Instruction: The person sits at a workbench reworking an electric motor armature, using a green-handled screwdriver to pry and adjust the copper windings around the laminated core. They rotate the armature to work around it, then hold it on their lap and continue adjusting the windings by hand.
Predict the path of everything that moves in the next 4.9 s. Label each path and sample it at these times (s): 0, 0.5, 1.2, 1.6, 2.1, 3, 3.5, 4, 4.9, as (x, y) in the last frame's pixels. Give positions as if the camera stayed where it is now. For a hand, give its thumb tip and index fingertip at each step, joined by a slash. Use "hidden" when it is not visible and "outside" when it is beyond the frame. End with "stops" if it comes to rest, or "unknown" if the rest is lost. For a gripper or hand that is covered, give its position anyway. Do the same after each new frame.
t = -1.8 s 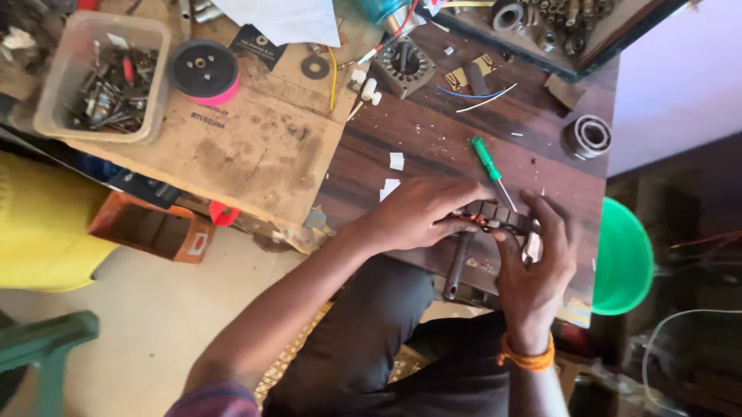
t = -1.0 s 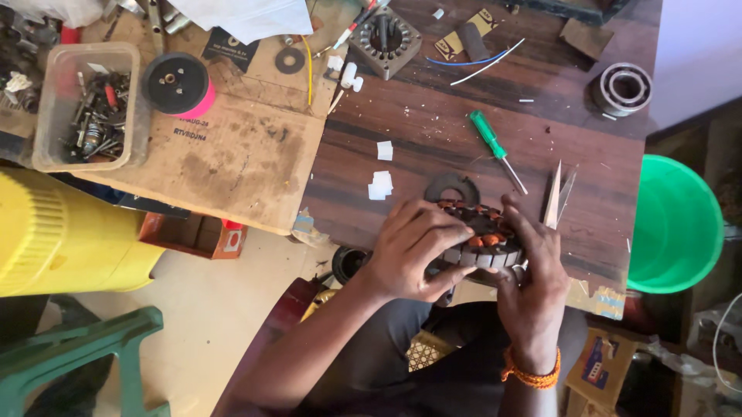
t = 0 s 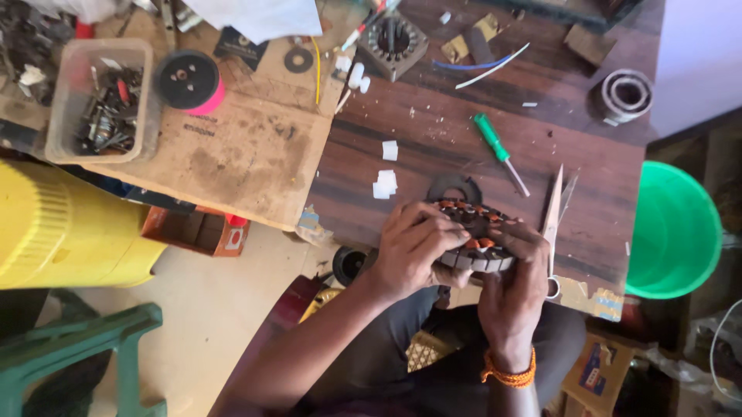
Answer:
motor armature with copper windings: (471, 240) (481, 210) (473, 179) (471, 177) (477, 179) (489, 178) (478, 175) (488, 181) (484, 184)
green-handled screwdriver: (500, 152) (500, 152) (671, 151) (589, 179) (571, 176) (558, 200) (582, 200) (593, 208) (553, 215)
left hand: (476, 272)/(462, 236) (474, 231)/(481, 195) (478, 192)/(473, 155) (472, 189)/(469, 153) (478, 192)/(471, 153) (476, 195)/(470, 165) (466, 186)/(470, 143) (463, 194)/(483, 164) (455, 201)/(474, 161)
right hand: (498, 269)/(500, 234) (575, 190)/(554, 163) (678, 146)/(709, 119) (572, 172)/(688, 140) (527, 156)/(622, 139) (538, 188)/(603, 166) (587, 185)/(624, 169) (596, 188)/(631, 174) (531, 194)/(574, 179)

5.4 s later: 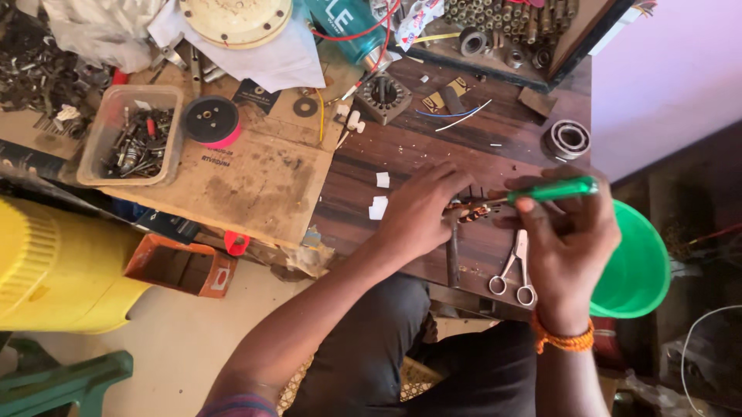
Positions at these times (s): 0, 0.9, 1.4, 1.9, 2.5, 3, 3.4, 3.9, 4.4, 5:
motor armature with copper windings: (471, 205) (470, 206) (469, 206) (472, 208) (461, 213) (462, 216) (453, 211) stops
green-handled screwdriver: (531, 193) (502, 186) (538, 211) (476, 188) stops
steel scissors: (517, 256) (517, 256) (517, 256) (517, 256) (517, 256) (517, 256) (517, 256) (519, 246) (526, 276) (489, 343)
small white insulation paper piece: hidden hidden hidden hidden hidden hidden hidden hidden (365, 250) (403, 282)
left hand: (453, 213)/(466, 181) (461, 214)/(467, 187) (463, 213)/(464, 184) (454, 217)/(470, 193) (452, 229)/(465, 194) (446, 230)/(450, 203) (395, 221)/(377, 181) (367, 261)/(362, 231) (358, 262)/(363, 251) (395, 298)/(404, 288)
right hand: (523, 194)/(554, 173) (500, 200)/(506, 182) (541, 211)/(550, 199) (524, 172)/(529, 161) (467, 227)/(474, 185) (459, 233)/(465, 195) (504, 256)/(516, 229) (496, 308)/(505, 284) (525, 328)/(550, 290) (449, 367)/(448, 349)

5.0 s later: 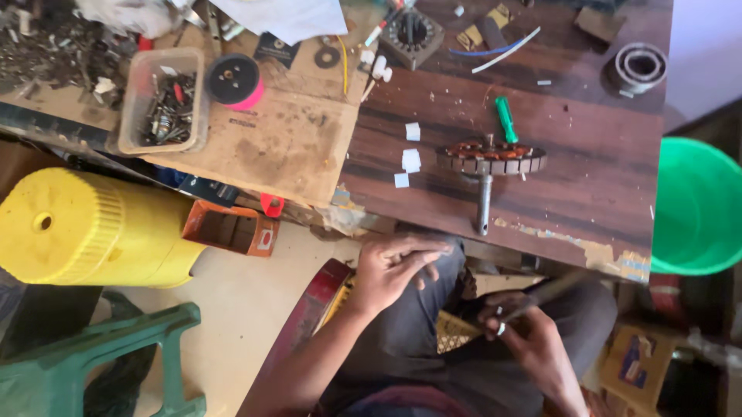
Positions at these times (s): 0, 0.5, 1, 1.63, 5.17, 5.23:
steel scissors: (531, 300) (484, 312) (490, 312) (498, 314) (567, 171) (567, 171)
small white insulation paper piece: (439, 239) (476, 269) (481, 271) (486, 268) hidden hidden
left hand: (431, 254)/(440, 245) (474, 265)/(477, 260) (478, 266)/(482, 266) (484, 261)/(487, 258) unknown
right hand: (489, 322)/(488, 304) (470, 388)/(455, 327) (474, 385)/(474, 359) (486, 382)/(477, 348) unknown

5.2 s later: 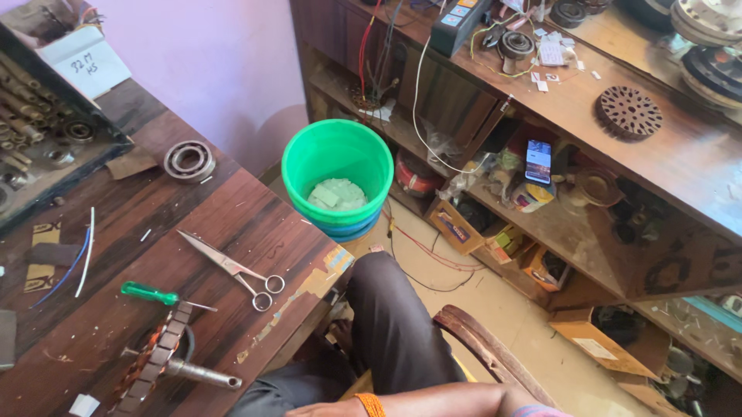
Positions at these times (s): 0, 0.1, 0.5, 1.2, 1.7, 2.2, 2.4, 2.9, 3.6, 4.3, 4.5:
motor armature with copper windings: (156, 359) (156, 359) (156, 359) (156, 359) (156, 359) (156, 359) (152, 331) (141, 321) (146, 313) (147, 321) (159, 326)
small white insulation paper piece: hidden hidden hidden outside outside (297, 317) (300, 300) (179, 284) (167, 296) (171, 310) (178, 320)

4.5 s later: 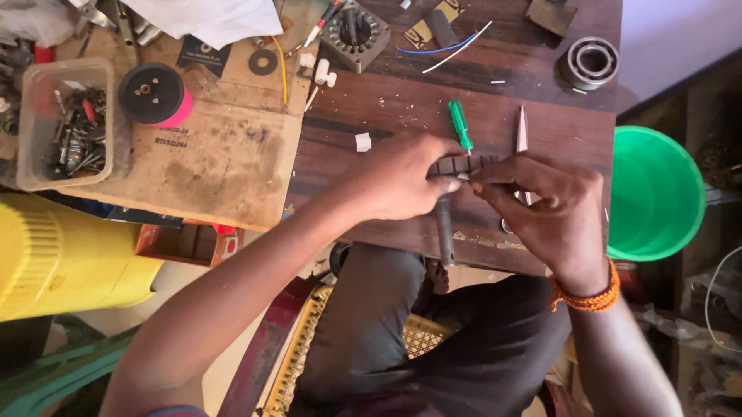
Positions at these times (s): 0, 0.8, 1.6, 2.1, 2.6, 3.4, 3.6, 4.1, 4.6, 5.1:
motor armature with copper windings: (461, 168) (482, 164) (468, 164) (455, 200) (445, 206) (439, 211) (439, 212) (450, 212) (441, 212) (444, 203)
small white insulation paper piece: (464, 176) (483, 177) hidden hidden hidden hidden hidden hidden hidden hidden
left hand: (460, 185)/(466, 161) (465, 186)/(466, 163) (464, 191)/(473, 155) (452, 220)/(439, 169) (447, 224)/(435, 188) (445, 240)/(433, 207) (446, 239)/(434, 208) (443, 234)/(440, 203) (434, 234)/(441, 204) (440, 220)/(440, 186)
right hand: (483, 184)/(481, 174) (502, 189)/(489, 178) (491, 186)/(480, 170) (453, 211)/(472, 162) (444, 221)/(480, 178) (462, 232)/(473, 203) (461, 230)/(474, 205) (460, 223)/(475, 181) (455, 226)/(467, 183) (452, 209)/(462, 179)

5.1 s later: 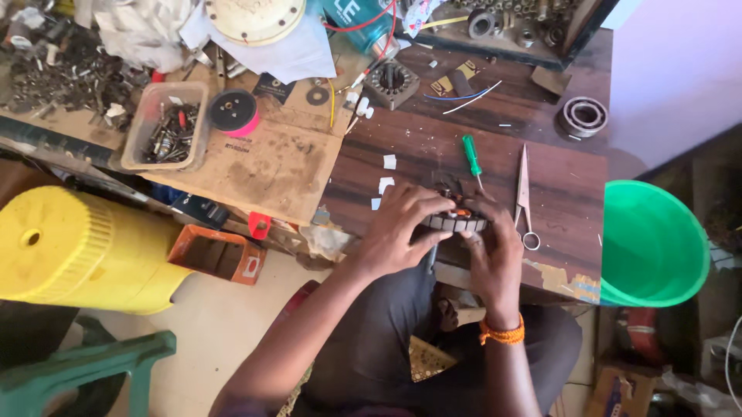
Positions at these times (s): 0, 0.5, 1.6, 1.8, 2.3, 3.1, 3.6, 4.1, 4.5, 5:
motor armature with copper windings: (454, 213) (456, 210) (467, 191) stops
green-handled screwdriver: (475, 168) (475, 168) (446, 157) (503, 128) (581, 229) (530, 219) (511, 239) (517, 225) (578, 226) (549, 216)
left hand: (451, 234)/(453, 202) (438, 223)/(451, 196) (460, 213)/(468, 180) (466, 209)/(463, 176) (466, 211)/(463, 178) (460, 207)/(466, 182) (451, 211)/(464, 185) (452, 212)/(470, 178) (461, 216)/(468, 167) (460, 230)/(468, 176)
right hand: (462, 229)/(472, 202) (501, 218)/(495, 195) (443, 158)/(433, 131) (496, 136)/(497, 114) (566, 225)/(619, 211) (530, 212)/(571, 218) (492, 223)/(505, 219) (491, 218)/(498, 211) (556, 226)/(597, 213) (535, 231)/(571, 210)

